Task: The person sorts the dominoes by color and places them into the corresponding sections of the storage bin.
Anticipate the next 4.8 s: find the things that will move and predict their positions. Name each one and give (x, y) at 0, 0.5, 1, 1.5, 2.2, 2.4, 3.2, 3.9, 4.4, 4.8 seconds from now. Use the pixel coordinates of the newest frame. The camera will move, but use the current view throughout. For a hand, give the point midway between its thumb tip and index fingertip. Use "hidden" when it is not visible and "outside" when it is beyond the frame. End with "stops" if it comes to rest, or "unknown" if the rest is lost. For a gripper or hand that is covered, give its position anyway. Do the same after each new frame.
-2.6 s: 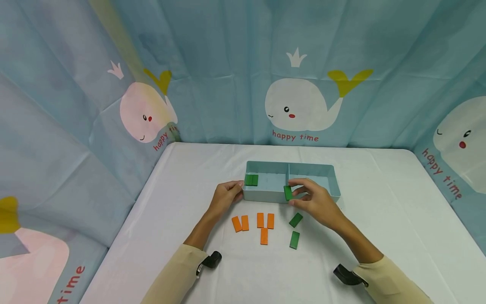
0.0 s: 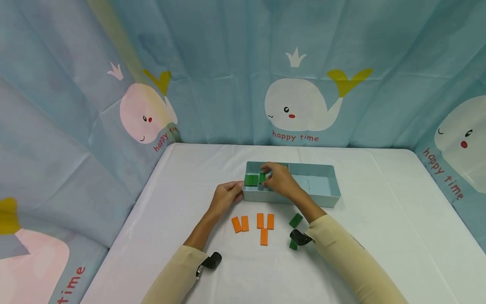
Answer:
right hand: (257, 177) (255, 179) (255, 179) (254, 175) (259, 176) (261, 178) (271, 190) (281, 204) (288, 214) (293, 215)

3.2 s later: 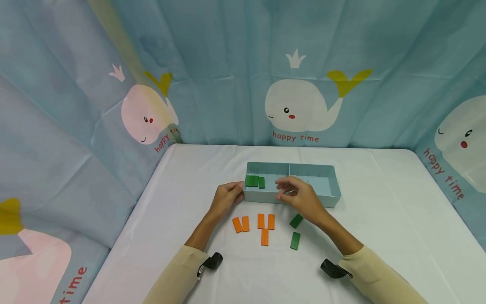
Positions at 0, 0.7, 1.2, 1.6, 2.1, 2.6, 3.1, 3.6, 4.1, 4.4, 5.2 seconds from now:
green domino: (296, 220) (296, 220) (296, 220) (296, 220) (295, 221) (294, 221) (295, 219) (294, 219) (295, 215) (293, 215) (292, 207)
right hand: (271, 190) (281, 204) (289, 214) (294, 215) (291, 219) (288, 220) (290, 221) (290, 220) (292, 217) (290, 216) (288, 208)

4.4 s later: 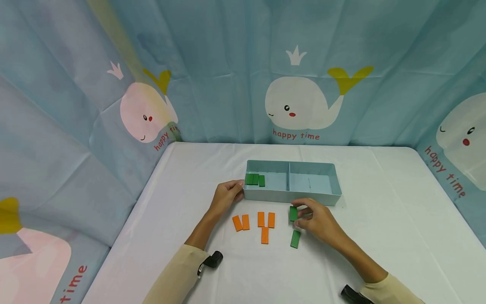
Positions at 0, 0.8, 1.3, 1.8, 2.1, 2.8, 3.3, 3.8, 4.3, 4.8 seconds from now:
green domino: (293, 214) (292, 205) (291, 198) (289, 190) (288, 186) (281, 179) (277, 174) (273, 171) (270, 170) (266, 172)
right hand: (290, 215) (288, 207) (288, 199) (286, 191) (285, 187) (278, 179) (274, 174) (270, 170) (267, 170) (261, 171)

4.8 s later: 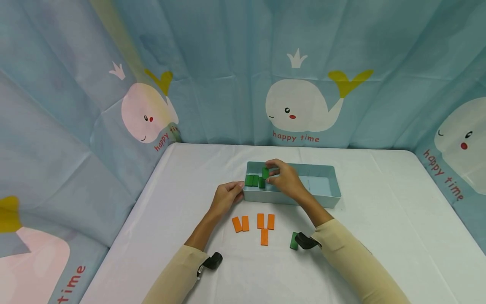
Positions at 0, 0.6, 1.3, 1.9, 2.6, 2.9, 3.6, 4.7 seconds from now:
right hand: (261, 173) (259, 174) (262, 175) (263, 175) (260, 174) (262, 176) (269, 190) (281, 218)

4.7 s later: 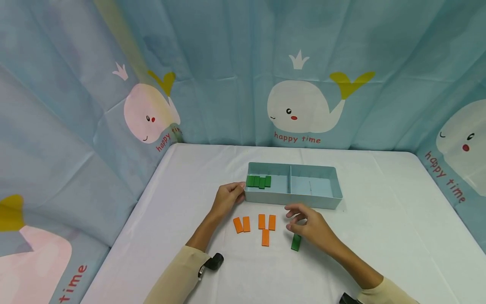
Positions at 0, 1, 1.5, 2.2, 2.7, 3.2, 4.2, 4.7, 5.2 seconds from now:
green domino: (296, 242) (296, 242) (296, 242) (295, 240) (293, 237) (292, 230) (289, 203) (285, 195) (277, 186)
right hand: (283, 219) (289, 236) (290, 242) (290, 240) (289, 237) (288, 230) (286, 203) (282, 194) (276, 185)

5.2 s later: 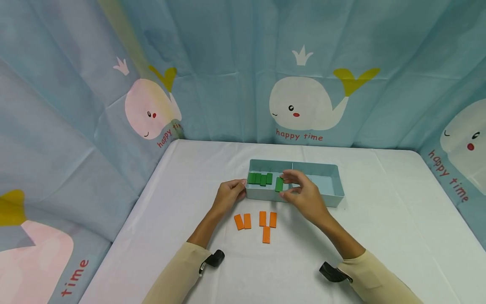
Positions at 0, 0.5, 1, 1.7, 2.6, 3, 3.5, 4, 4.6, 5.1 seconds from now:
green domino: (279, 184) (272, 179) (267, 176) (257, 179) (252, 182) (252, 183) (253, 182) (253, 184) (255, 185) (256, 186)
right hand: (277, 183) (269, 178) (263, 174) (253, 176) (247, 180) (248, 180) (249, 182) (247, 183) (253, 184) (251, 186)

